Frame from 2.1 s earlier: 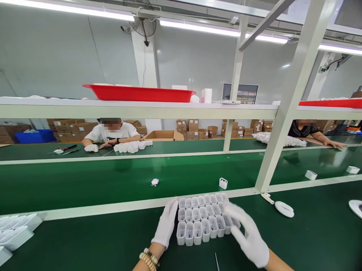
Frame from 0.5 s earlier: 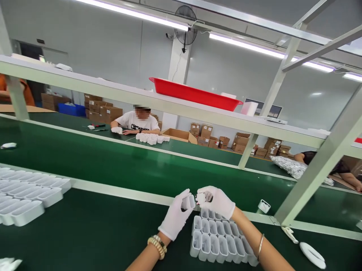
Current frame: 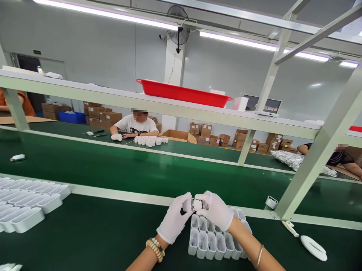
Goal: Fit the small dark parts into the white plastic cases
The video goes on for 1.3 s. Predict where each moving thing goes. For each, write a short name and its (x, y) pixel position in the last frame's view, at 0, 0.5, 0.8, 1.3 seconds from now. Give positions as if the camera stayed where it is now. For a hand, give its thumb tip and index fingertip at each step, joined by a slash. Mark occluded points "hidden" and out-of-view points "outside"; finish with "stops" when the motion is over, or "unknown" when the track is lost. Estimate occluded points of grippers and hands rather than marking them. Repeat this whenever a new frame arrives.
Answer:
small dark part with white cap: (199, 204) (198, 205) (197, 206) (191, 202)
right hand: (201, 210)/(198, 210) (199, 211)/(199, 209) (199, 210)/(198, 208) (193, 218)/(192, 200)

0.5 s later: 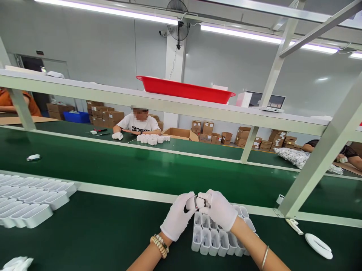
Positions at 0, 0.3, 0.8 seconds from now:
small dark part with white cap: (201, 202) (200, 203) (193, 200)
right hand: (202, 208)/(202, 207) (202, 208)/(200, 206) (196, 216)/(194, 197)

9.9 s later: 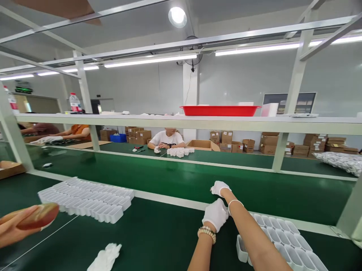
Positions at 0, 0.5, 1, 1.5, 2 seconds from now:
small dark part with white cap: (212, 190) (230, 202) (234, 209) (232, 212) (232, 211)
right hand: (210, 182)/(213, 183) (230, 208)/(229, 207) (236, 215)/(234, 212) (234, 218)/(232, 214) (233, 216)/(231, 211)

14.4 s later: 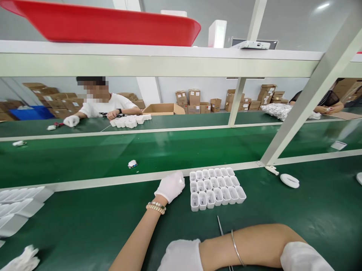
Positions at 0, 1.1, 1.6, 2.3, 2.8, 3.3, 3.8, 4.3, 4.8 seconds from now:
small dark part with white cap: (132, 164) (132, 164) (156, 167) (186, 170) (184, 174) (183, 174) (182, 174) (179, 172) (178, 174)

